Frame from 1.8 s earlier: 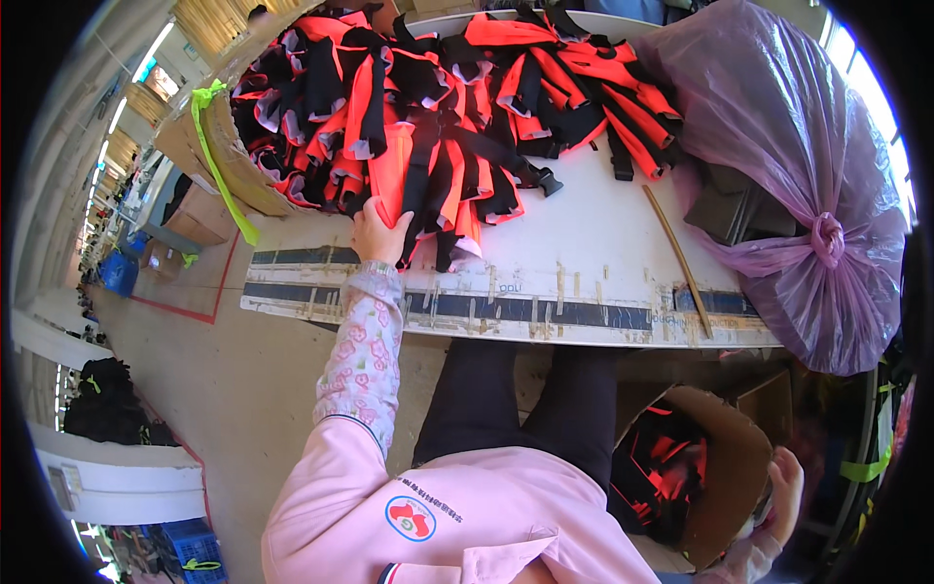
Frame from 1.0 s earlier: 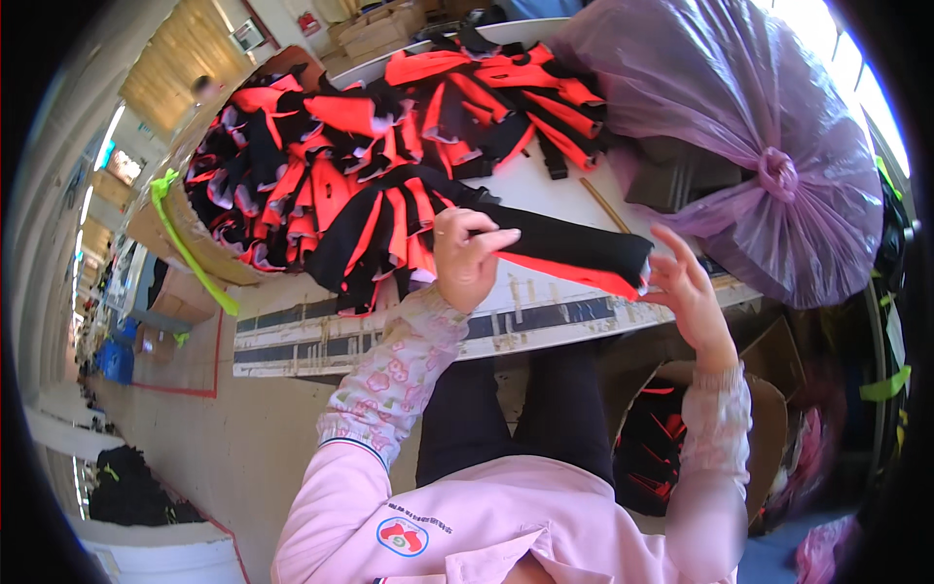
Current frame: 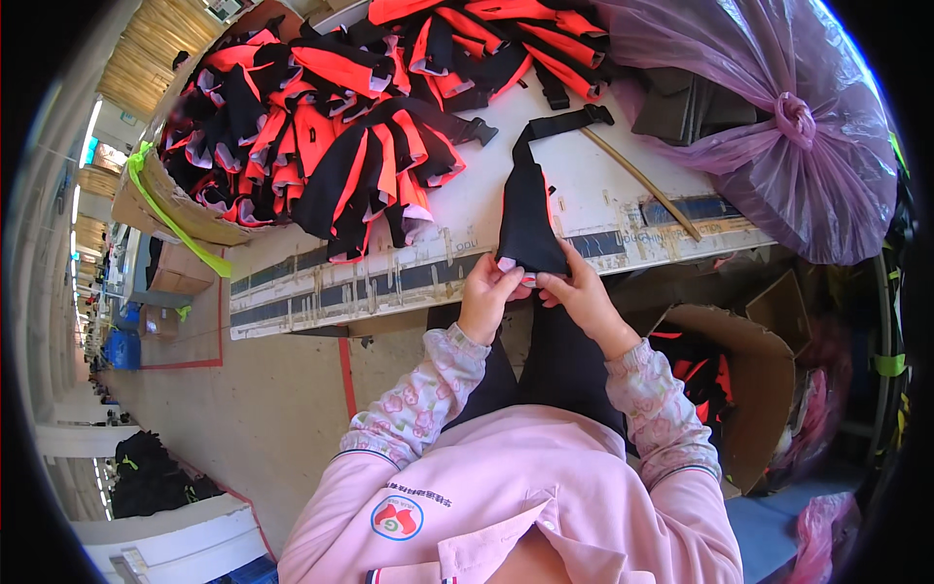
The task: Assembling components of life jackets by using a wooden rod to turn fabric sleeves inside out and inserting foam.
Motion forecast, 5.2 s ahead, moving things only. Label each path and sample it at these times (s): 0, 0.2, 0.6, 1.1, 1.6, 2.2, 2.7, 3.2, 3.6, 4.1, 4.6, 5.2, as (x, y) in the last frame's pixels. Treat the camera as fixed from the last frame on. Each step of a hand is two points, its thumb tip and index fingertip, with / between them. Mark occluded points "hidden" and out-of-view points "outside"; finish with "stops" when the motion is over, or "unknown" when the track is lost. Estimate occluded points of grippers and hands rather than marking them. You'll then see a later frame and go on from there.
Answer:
orange and black fabric sleeve with strap: (528, 222) (519, 227) (513, 232) (511, 237) (508, 245) (507, 248) (507, 240) (515, 240) (520, 240) (520, 245) stops
wooden rod: (644, 181) (644, 181) (644, 181) (644, 181) (644, 181) (644, 181) (644, 181) (644, 181) (644, 181) (621, 170) (600, 348) (568, 333)
left hand: (520, 272)/(516, 262) (515, 279)/(515, 272) (509, 289)/(526, 296) (519, 279)/(528, 278) (518, 286)/(536, 288) (524, 290)/(541, 290) (529, 295)/(541, 288) (530, 290)/(548, 290) (534, 292)/(552, 291) (544, 287)/(561, 288) (547, 285)/(566, 287) (552, 290)/(568, 294)
right hand: (542, 280)/(555, 243) (553, 276)/(553, 244) (555, 277)/(557, 259) (550, 286)/(556, 260) (545, 301)/(551, 264) (556, 295)/(549, 258) (470, 270)/(476, 210) (499, 268)/(505, 220) (505, 262)/(508, 217) (672, 210)/(671, 205) (663, 420)/(654, 424) (608, 385)/(603, 396)

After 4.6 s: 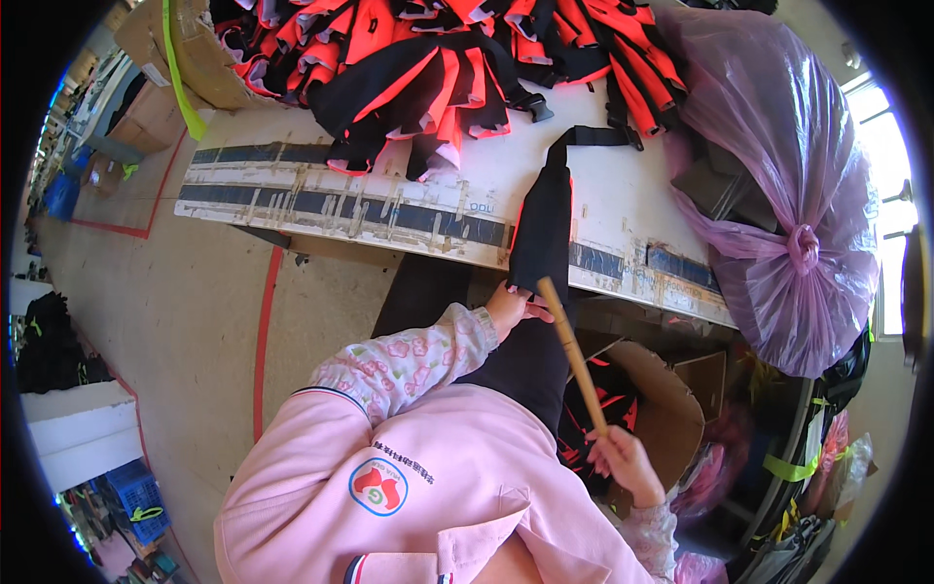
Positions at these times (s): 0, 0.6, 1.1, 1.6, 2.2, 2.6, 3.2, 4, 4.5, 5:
orange and black fabric sleeve with strap: (543, 231) (543, 238) (536, 231) (544, 230) (541, 216) (541, 212) (544, 215) (570, 208) (555, 222) (559, 231)
wooden rod: (574, 358) (554, 335) (541, 270) (550, 308) (554, 305) (627, 238) (636, 239) stops
dark gray foam insert: hidden hidden hidden hidden hidden (708, 182) (712, 183) (603, 315) hidden hidden
left hand: (536, 278)/(552, 287) (539, 284)/(553, 294) (538, 285)/(552, 289) (541, 284)/(552, 293) (539, 270)/(553, 277) (530, 264)/(544, 277) (531, 264)/(541, 279) (560, 255)/(579, 261) (555, 298)/(562, 296) (550, 301)/(558, 298)
right hand: (602, 440)/(592, 442) (564, 393)/(555, 402) (545, 315)/(536, 329) (540, 365)/(528, 372) (549, 369)/(539, 380) (656, 298)/(664, 296) (698, 209)/(704, 192) (618, 372)/(616, 342) (553, 309)/(553, 303) (547, 292)/(545, 281)

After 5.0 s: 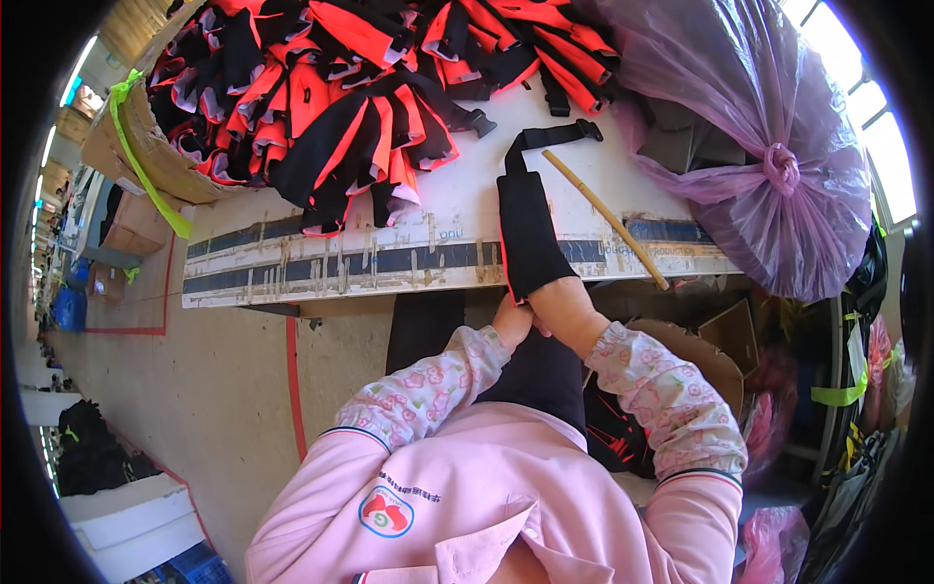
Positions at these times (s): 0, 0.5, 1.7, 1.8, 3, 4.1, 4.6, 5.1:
orange and black fabric sleeve with strap: (530, 234) (534, 238) (520, 230) (519, 232) (506, 223) (531, 236) (566, 251) (570, 241)
left hand: (542, 303)/(550, 297) (538, 302)/(544, 286) (516, 291)/(523, 279) (517, 294)/(523, 283) (503, 286)/(515, 298) (535, 297)/(548, 312) (538, 211)/(550, 205) (520, 204)/(544, 205)
right hand: (533, 295)/(528, 285) (524, 307)/(523, 285) (507, 300)/(510, 303) (507, 300)/(511, 303) (513, 297)/(508, 264) (560, 301)/(555, 284) (597, 312)/(598, 292) (594, 291)/(592, 270)

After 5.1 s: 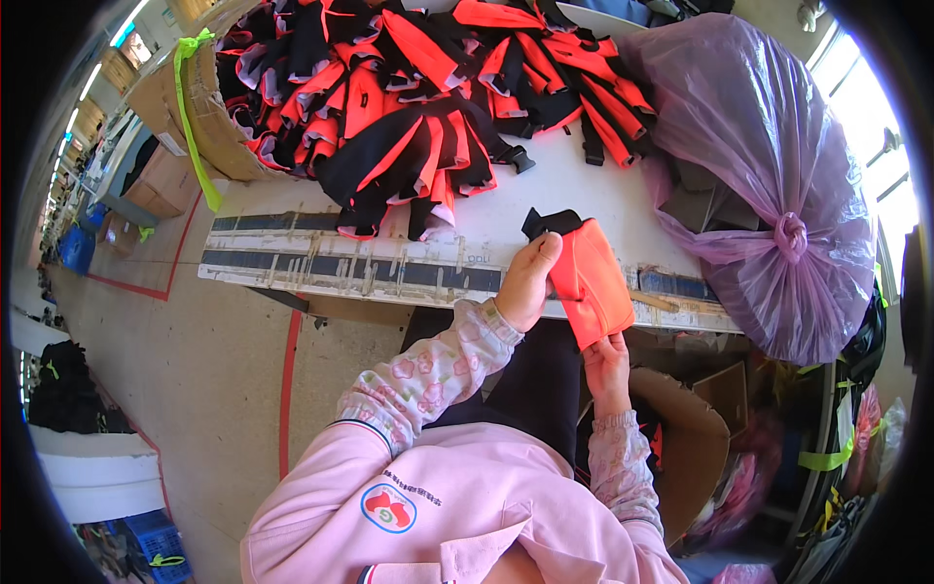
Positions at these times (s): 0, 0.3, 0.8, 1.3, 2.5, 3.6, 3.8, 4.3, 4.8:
orange and black fabric sleeve with strap: (590, 282) (594, 287) (561, 261) (641, 309) hidden hidden hidden hidden hidden
orange and black fabric sleeve with strap: (423, 51) (423, 51) (423, 51) (423, 51) (546, 242) (544, 264) (549, 270) (541, 273) (539, 275)
wooden rod: (609, 291) (609, 291) (611, 290) (597, 277) (616, 278) (643, 255) stops
left hand: (553, 240)/(573, 245) (582, 261)/(588, 248) (566, 245)/(567, 239) (555, 194)/(551, 179) (519, 279)/(533, 275) (531, 308)/(540, 307) (530, 314)/(535, 309) (528, 313)/(544, 321) (529, 315)/(542, 318)
right hand: (603, 332)/(604, 312) (596, 337)/(598, 317) (642, 303)/(640, 285) (669, 344)/(661, 314) (639, 291)/(640, 283) (557, 320)/(563, 288) (556, 324)/(568, 295) (551, 334)/(561, 304) (553, 339)/(560, 296)

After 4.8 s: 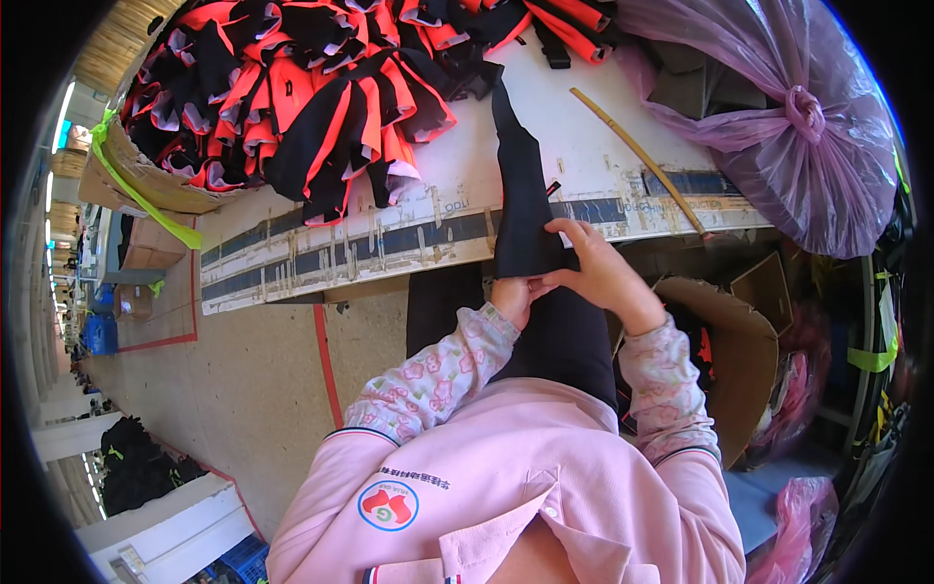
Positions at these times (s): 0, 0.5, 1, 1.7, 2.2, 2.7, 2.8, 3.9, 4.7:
wooden rod: (642, 158) (642, 158) (642, 158) (632, 146) (647, 274) (585, 321) (576, 305) (552, 259) (567, 272)
left hand: (531, 252)/(547, 250) (537, 261)/(551, 252) (533, 260)/(544, 255) (543, 254)/(560, 255) (546, 250)/(563, 250) (550, 259)/(567, 259) (550, 261)/(568, 262) (554, 259)/(569, 272) (533, 247)/(547, 252)
right hand: (560, 274)/(556, 225) (500, 217)/(520, 163) (485, 214)/(510, 163) (674, 209)/(674, 194) (665, 324)/(656, 310) (626, 370)/(616, 389) (614, 347)/(606, 368) (579, 312)/(572, 333) (585, 332)/(584, 341)

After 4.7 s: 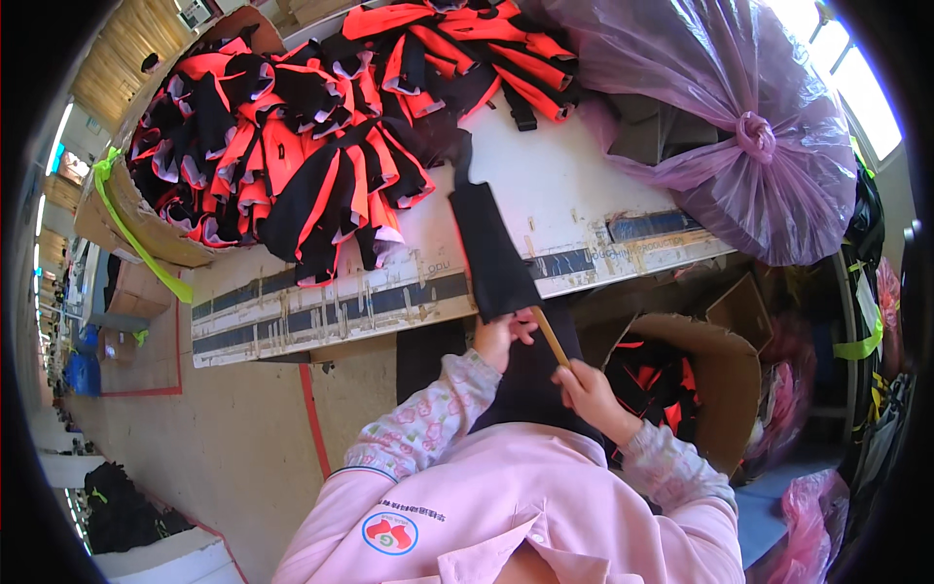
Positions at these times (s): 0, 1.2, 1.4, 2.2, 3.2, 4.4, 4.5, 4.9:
orange and black fabric sleeve with strap: (492, 251) (500, 247) (501, 247) (508, 232) (525, 252) (516, 257) (515, 252) (505, 249)
wooden rod: (541, 321) (608, 200) stops
dark gray foam insert: hidden (642, 129) (647, 129) (627, 311) hidden hidden hidden hidden
left hand: (508, 301)/(522, 305) (514, 300)/(524, 310) (513, 300)/(525, 309) (524, 275)/(542, 276) (546, 312)/(547, 303) (518, 314)/(523, 300) (516, 310)/(522, 298) (519, 303)/(533, 309)
right hand: (563, 374)/(563, 383) (652, 157)/(646, 144) (664, 160)/(657, 139) (709, 328)/(696, 302) (540, 326)/(536, 317) (513, 330)/(517, 328) (512, 325)/(516, 325) (540, 305)/(523, 272)

